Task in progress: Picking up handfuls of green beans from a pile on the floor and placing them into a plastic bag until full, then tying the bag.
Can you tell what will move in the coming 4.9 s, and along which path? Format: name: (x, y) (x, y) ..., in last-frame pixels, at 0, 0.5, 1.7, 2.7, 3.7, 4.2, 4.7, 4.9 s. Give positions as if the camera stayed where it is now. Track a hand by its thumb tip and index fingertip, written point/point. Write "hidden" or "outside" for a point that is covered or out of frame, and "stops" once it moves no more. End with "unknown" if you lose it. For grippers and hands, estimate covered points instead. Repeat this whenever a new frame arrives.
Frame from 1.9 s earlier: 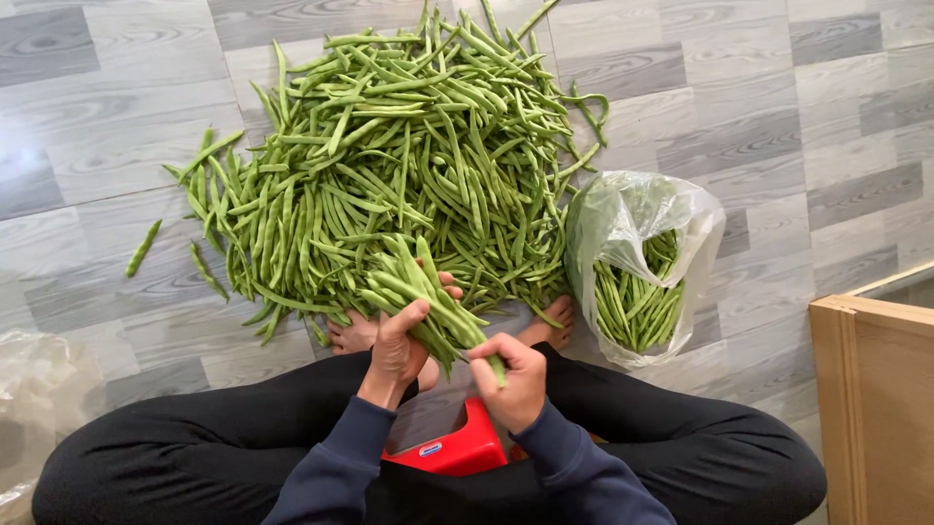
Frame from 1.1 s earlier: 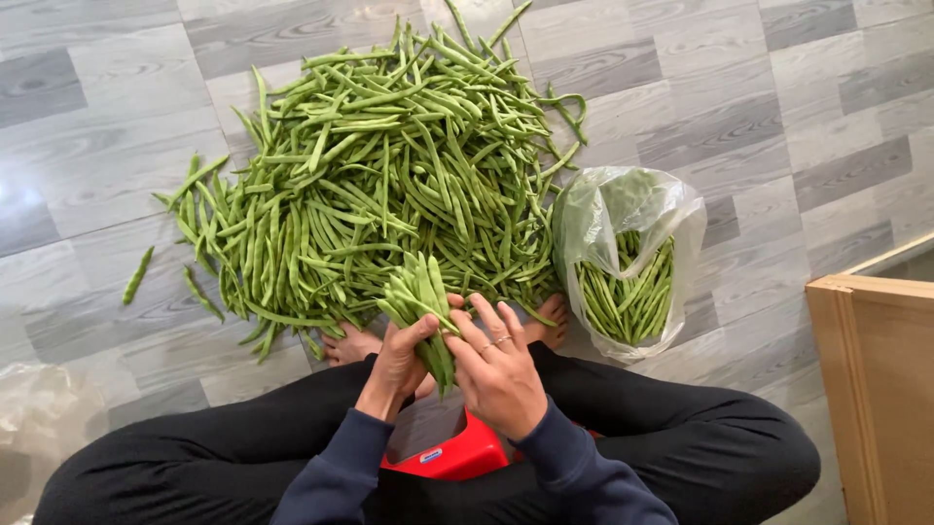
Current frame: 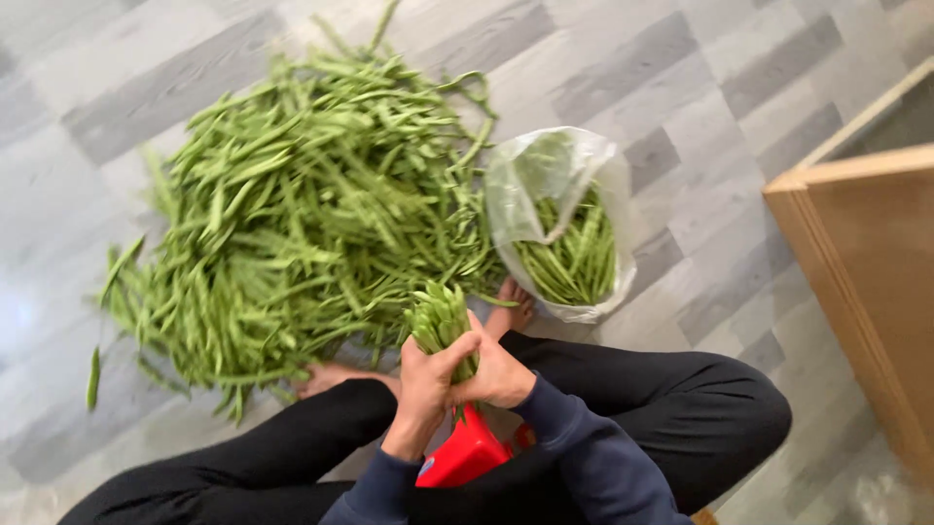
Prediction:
bunch of green beans: (444, 338) (686, 302) hidden hidden hidden hidden hidden hidden
bunch of green beans: hidden hidden hidden hidden hidden (391, 293) (382, 346) (378, 346)
clear plastic bag of beans: (560, 222) (560, 222) (572, 181) (559, 220) stops
left hand: (481, 329)/(462, 326) (616, 251)/(605, 210) (593, 137)/(627, 96) (373, 213)/(381, 192) (324, 367)/(300, 339) (336, 361)/(312, 350) (382, 344)/(360, 311) (385, 334)/(376, 317)
right hand: (432, 412)/(433, 311) (651, 313)/(664, 278) (560, 160)/(568, 151) (528, 253)/(528, 250) (396, 334)/(391, 295) (405, 318)/(412, 300) (380, 391)/(370, 331) (369, 390)/(370, 363)

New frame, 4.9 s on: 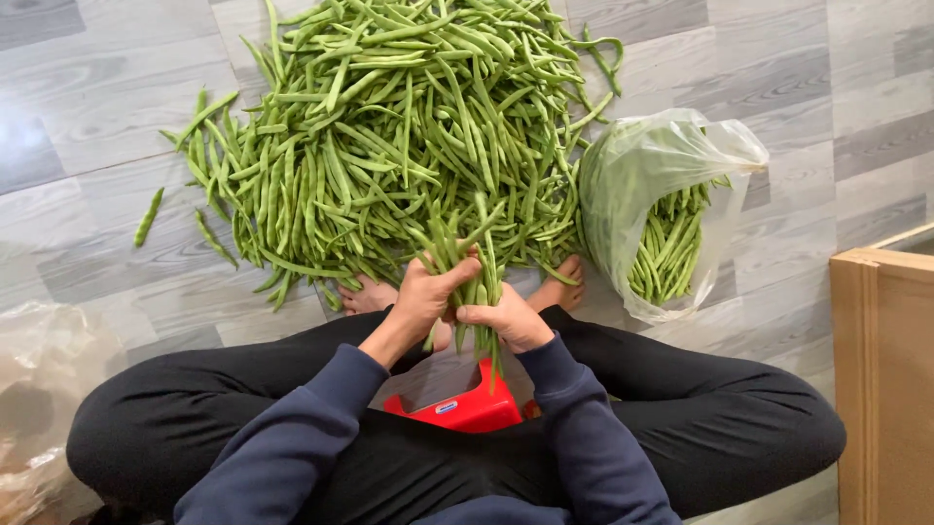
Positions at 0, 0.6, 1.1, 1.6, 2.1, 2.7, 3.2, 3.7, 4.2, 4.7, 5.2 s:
bunch of green beans: (467, 274) (429, 237) (471, 295) (467, 294) (430, 258) (430, 250) (426, 240) (439, 256) (477, 285) (435, 266) (413, 262)
left hand: (479, 265)/(472, 246) (440, 221)/(456, 201) (497, 310)/(520, 288) (484, 278)/(494, 273) (436, 234)/(429, 221) (433, 225)/(450, 192) (430, 229)/(433, 183) (451, 222)/(476, 225) (510, 266)/(512, 274) (452, 255)/(450, 250) (432, 244)/(421, 233)
right hand: (448, 313)/(451, 288) (492, 234)/(533, 201) (520, 233)/(501, 234) (541, 225)/(508, 227) (470, 289)/(476, 288) (573, 246)/(570, 260) (450, 290)/(455, 302) (523, 325)/(533, 328) (505, 250)/(494, 249) (472, 234)/(441, 218) (476, 228)/(479, 229)

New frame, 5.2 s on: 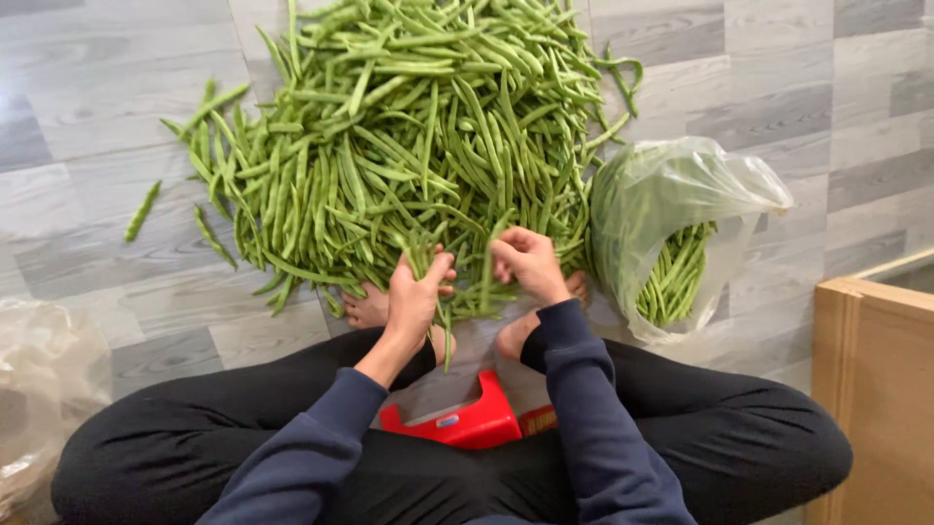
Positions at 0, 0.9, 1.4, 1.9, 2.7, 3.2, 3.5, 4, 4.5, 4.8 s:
bunch of green beans: (426, 277) (408, 274) (429, 279) (403, 274) (473, 329) (471, 340) (465, 311) (426, 264) (424, 258) (433, 263)
left hand: (448, 260)/(436, 248) (432, 255)/(421, 250) (467, 263)/(452, 263) (403, 234)/(422, 260) (508, 332)/(502, 331) (505, 337)/(498, 322) (490, 320)/(488, 309) (465, 261)/(444, 263) (451, 249)/(442, 256) (463, 265)/(456, 254)
right hand: (490, 244)/(493, 245) (480, 260)/(493, 245) (459, 268)/(459, 233) (425, 298)/(427, 293) (509, 242)/(479, 232) (458, 276)/(468, 284) (489, 216)/(492, 235) (458, 290)/(464, 301) (482, 309)/(486, 298) (475, 261)/(481, 267)

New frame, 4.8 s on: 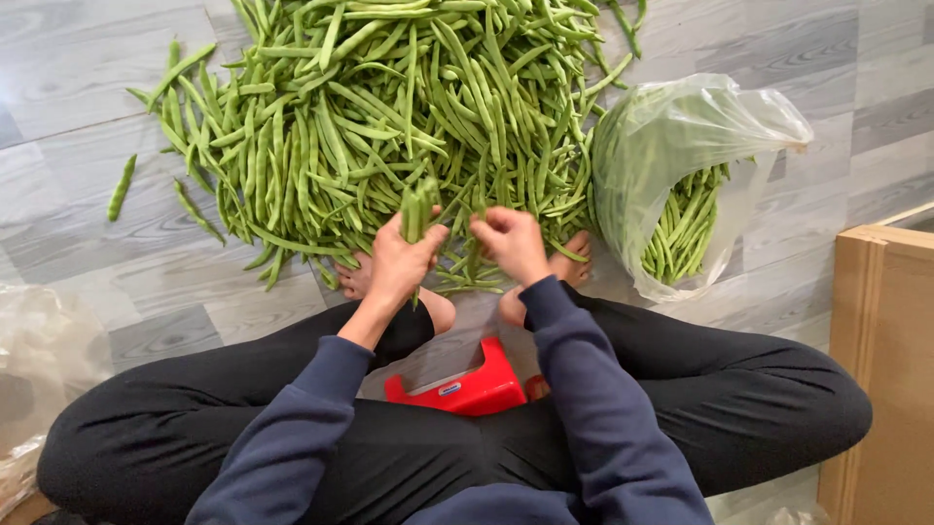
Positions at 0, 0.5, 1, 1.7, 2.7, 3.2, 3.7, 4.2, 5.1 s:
bunch of green beans: (417, 227) (417, 222) (398, 221) (436, 236) (432, 250) (391, 227) (401, 230) (406, 227) (491, 252)
left hand: (449, 228)/(442, 217) (442, 240)/(440, 224) (426, 228)/(421, 213) (473, 237)/(460, 228) (475, 237)/(460, 233) (440, 207)/(433, 218) (434, 214)/(428, 226) (437, 218)/(431, 227) (526, 254)/(517, 240)
right hand: (466, 225)/(472, 231) (463, 293)/(471, 267) (474, 223)/(468, 236) (474, 221)/(450, 205) (484, 227)/(450, 218) (513, 192)/(486, 188) (497, 228)/(517, 196) (498, 176)/(568, 138) (535, 274)/(542, 241)

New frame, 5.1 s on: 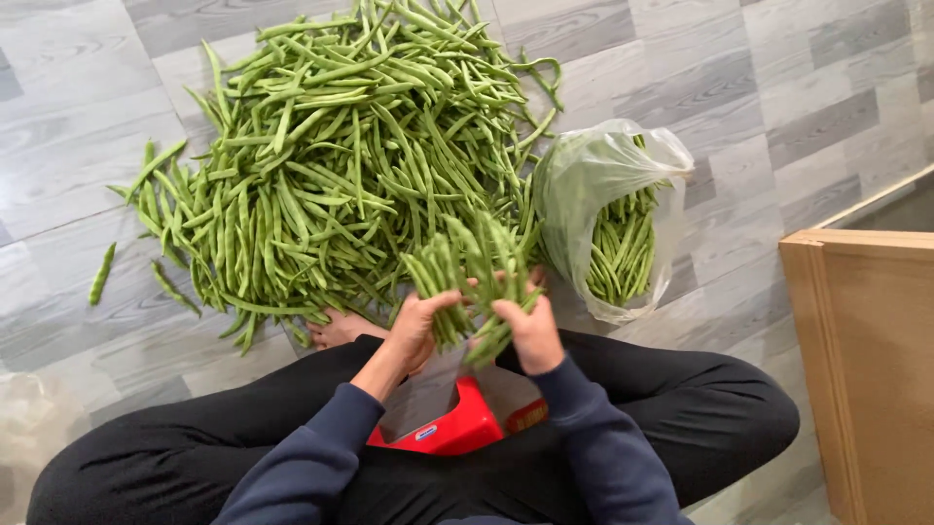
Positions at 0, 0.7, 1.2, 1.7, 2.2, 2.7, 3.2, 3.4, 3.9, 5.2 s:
bunch of green beans: (439, 292) (424, 286) (430, 286) (395, 278) (441, 294) (436, 290) (440, 293) (402, 279) (489, 336) (486, 339)
left hand: (470, 290)/(463, 278) (459, 279)/(442, 260) (457, 279)/(448, 264) (411, 262)/(400, 234) (469, 291)/(461, 261) (457, 288)/(460, 279) (466, 288)/(462, 286) (423, 263)/(418, 247) (523, 360)/(513, 336) (519, 335)/(507, 325)
right hand: (481, 307)/(485, 277) (480, 310)/(472, 288) (490, 288)/(480, 292) (511, 289)/(507, 287) (460, 308)/(462, 294) (477, 297)/(469, 314) (449, 340)/(466, 321) (503, 305)/(496, 299) (562, 257)/(535, 278) (543, 275)/(511, 302)

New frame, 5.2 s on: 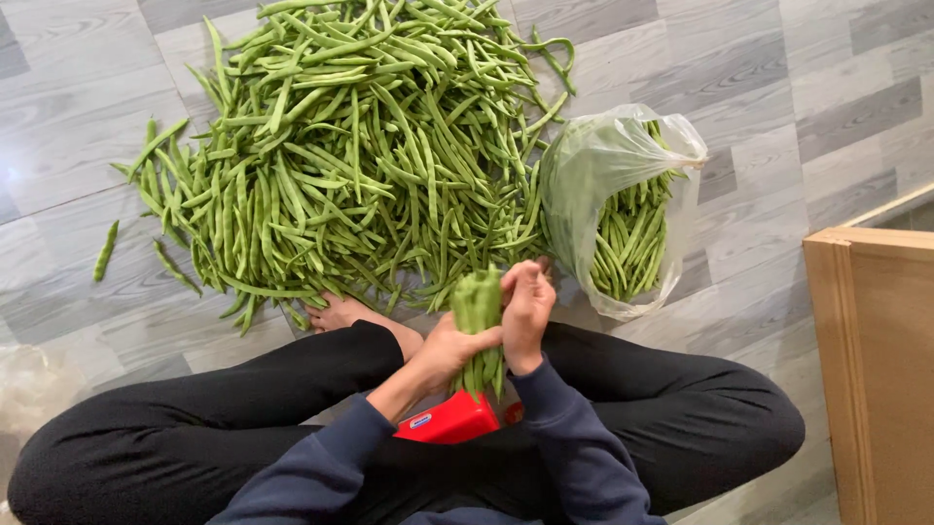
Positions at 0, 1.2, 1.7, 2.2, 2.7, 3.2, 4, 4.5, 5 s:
bunch of green beans: (479, 330) (377, 274) (437, 297) (452, 288) (458, 291) (419, 283) (419, 281) stops
left hand: (512, 327)/(502, 316) (407, 261)/(400, 253) (468, 304)/(457, 291) (481, 299)/(466, 275) (474, 287)/(466, 277) (434, 261)/(446, 255) (436, 266)/(448, 256) (436, 264)/(443, 252) (445, 267)/(448, 254)
right hand: (539, 266)/(506, 293) (516, 254)/(519, 246) (533, 294)/(532, 271) (473, 289)/(470, 277) (473, 281)/(472, 282) (484, 281)/(480, 289) (439, 331)/(446, 298) (440, 347)/(466, 355) (435, 333)/(439, 334)

